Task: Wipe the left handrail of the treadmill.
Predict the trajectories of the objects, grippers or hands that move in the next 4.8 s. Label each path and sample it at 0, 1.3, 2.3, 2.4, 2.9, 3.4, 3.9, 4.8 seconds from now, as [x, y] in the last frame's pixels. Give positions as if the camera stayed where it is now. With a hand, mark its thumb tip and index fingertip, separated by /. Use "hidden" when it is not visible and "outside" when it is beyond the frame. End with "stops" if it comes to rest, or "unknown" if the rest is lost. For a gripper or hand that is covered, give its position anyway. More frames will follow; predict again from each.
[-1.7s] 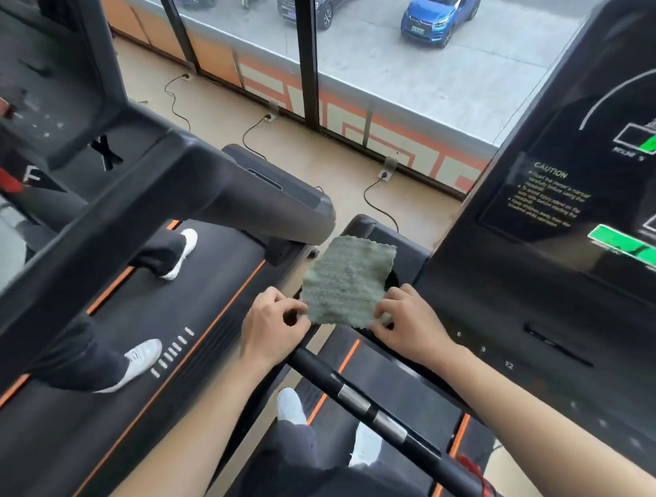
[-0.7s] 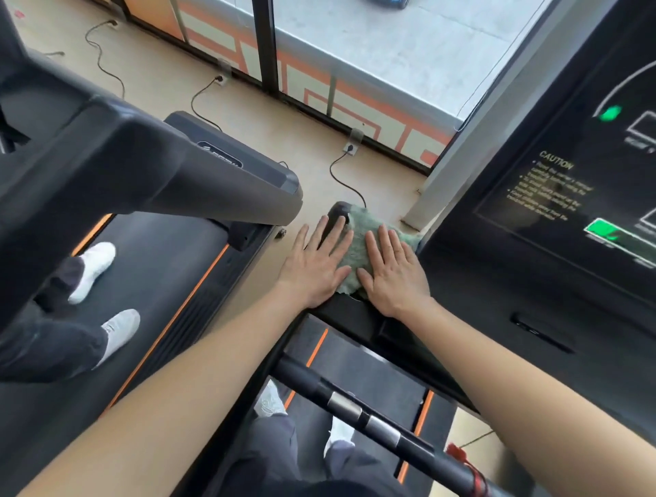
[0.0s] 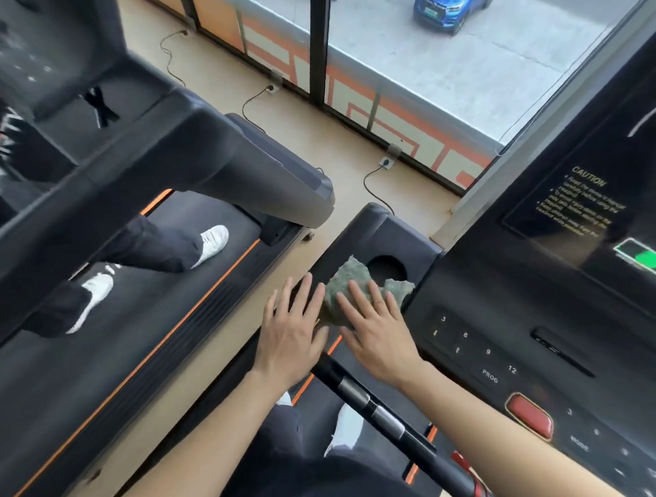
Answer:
green cleaning cloth: [354, 284] [313, 296] [297, 315] [291, 322] [236, 389] outside outside outside
left hand: [323, 327]/[316, 289] [277, 348]/[263, 320] [300, 345]/[272, 312] [293, 356]/[263, 323] [234, 431]/[203, 393] outside outside outside
right hand: [343, 325]/[341, 293] [327, 309]/[298, 282] [313, 334]/[281, 299] [306, 339]/[270, 307] [255, 416]/[221, 371] outside/[113, 495] outside outside

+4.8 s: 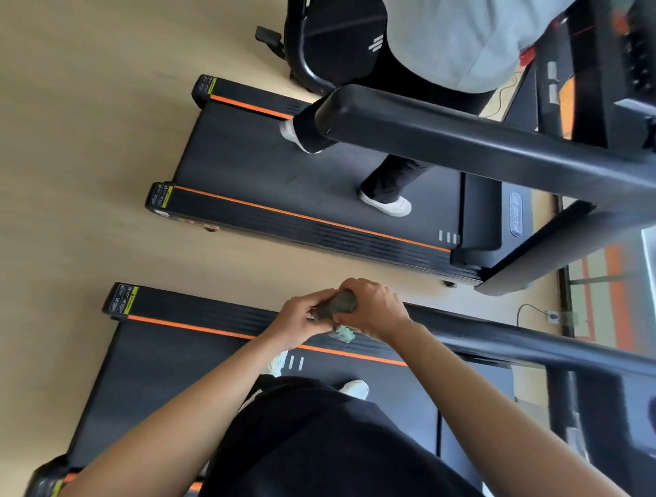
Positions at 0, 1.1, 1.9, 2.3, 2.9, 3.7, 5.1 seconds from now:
green cleaning cloth: [341, 307] [487, 335] [591, 356] [605, 360] [589, 347] [529, 334] [378, 304]
left hand: [331, 329]/[340, 293] [477, 343]/[481, 318] [604, 360]/[590, 343] [624, 362]/[614, 348] [602, 346]/[591, 345] [539, 329]/[525, 327] [376, 305]/[376, 294]
right hand: [337, 313]/[340, 289] [499, 343]/[502, 327] [613, 357]/[605, 350] [629, 359]/[627, 346] [613, 342]/[608, 350] [549, 329]/[535, 328] [399, 303]/[380, 295]

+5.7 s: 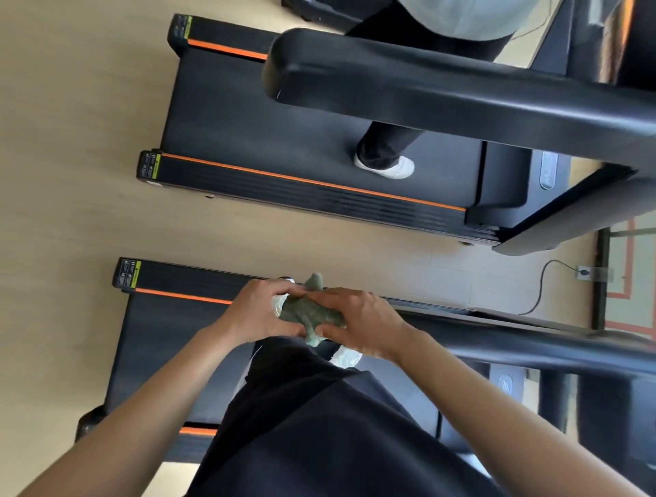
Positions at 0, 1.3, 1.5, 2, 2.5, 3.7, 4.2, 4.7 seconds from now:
green cleaning cloth: [311, 312] [525, 354] [529, 359] [532, 364] [534, 362] [380, 339] [319, 343] [321, 369]
left hand: [307, 331]/[314, 296] [510, 370]/[505, 339] [503, 361]/[512, 340] [513, 368]/[547, 366] [529, 370]/[561, 367] [356, 347]/[390, 339] [299, 337]/[315, 332] [321, 328]/[337, 313]
right hand: [318, 326]/[305, 289] [494, 392]/[521, 367] [502, 392]/[528, 371] [507, 371]/[520, 358] [510, 367]/[517, 358] [363, 347]/[384, 340] [312, 349]/[313, 334] [330, 364]/[326, 359]

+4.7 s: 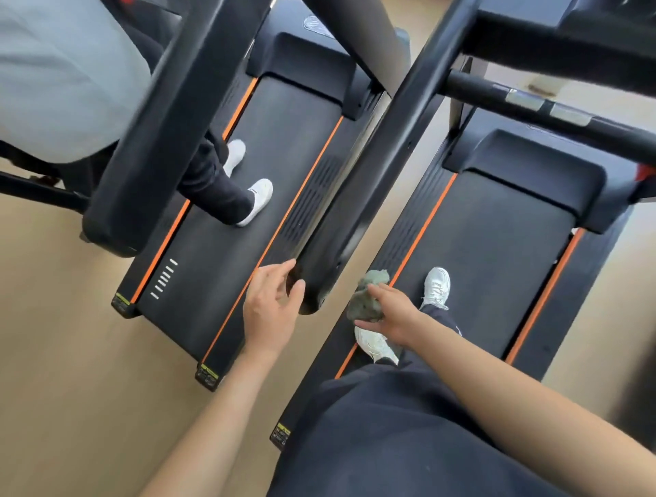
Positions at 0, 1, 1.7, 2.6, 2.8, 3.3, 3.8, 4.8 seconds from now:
green cleaning cloth: [367, 297] [355, 257] [405, 180] [413, 164] [400, 188] [435, 122] [413, 172] [445, 77]
left hand: [297, 281]/[295, 263] [320, 260]/[303, 251] [364, 181]/[343, 180] [390, 159]/[360, 149] stops
right hand: [365, 288]/[362, 289] [380, 226]/[346, 238] [426, 154]/[397, 167] [425, 144]/[396, 156] [414, 167]/[387, 177] [440, 105]/[443, 114] [412, 163]/[398, 173] [476, 104]/[456, 85]

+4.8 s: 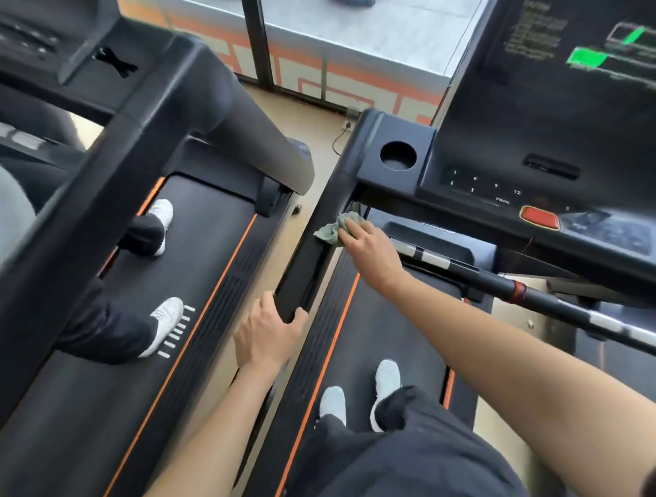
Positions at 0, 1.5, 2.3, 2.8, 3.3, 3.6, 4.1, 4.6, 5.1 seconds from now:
green cleaning cloth: [337, 229] [613, 276] [571, 302] [578, 305] [585, 306] outside outside [553, 297] [536, 335]
left hand: [298, 306]/[271, 296] [466, 278]/[459, 262] [470, 278]/[461, 267] [532, 308]/[528, 277] [531, 309]/[520, 287] [543, 305]/[519, 287] [529, 305]/[518, 284] [515, 300]/[516, 277] [518, 294]/[514, 276]
right hand: [366, 251]/[347, 235] [612, 294]/[611, 279] [583, 317]/[588, 308] [593, 317]/[586, 310] [602, 322]/[599, 308] outside [652, 357]/[655, 342] [525, 318]/[526, 291] [535, 339]/[542, 331]

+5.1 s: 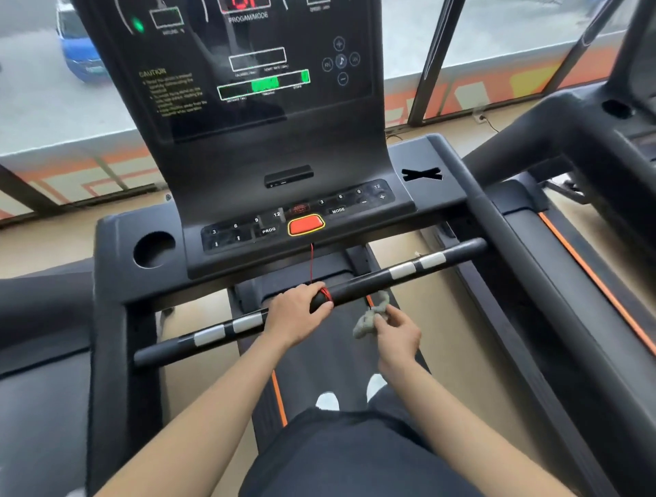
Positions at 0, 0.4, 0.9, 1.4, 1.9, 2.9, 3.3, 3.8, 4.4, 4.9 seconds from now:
green cleaning cloth: [371, 316] [348, 310] [416, 288] [446, 276] [377, 303] [447, 290] [523, 230] [547, 280] [558, 317] outside
left hand: [330, 300]/[323, 282] [330, 294]/[323, 285] [347, 284]/[342, 280] [348, 283]/[343, 284] [350, 285]/[342, 280] [377, 281]/[374, 269] [395, 275]/[391, 267] [399, 278]/[392, 268] [406, 283]/[390, 269] [492, 366]/[489, 327]
right hand: [372, 320]/[372, 308] [353, 298]/[341, 296] [418, 284]/[410, 272] [448, 275]/[448, 262] [382, 302]/[373, 292] [453, 311]/[439, 301] [505, 259]/[504, 240] [540, 314]/[540, 318] [560, 332]/[577, 314] outside

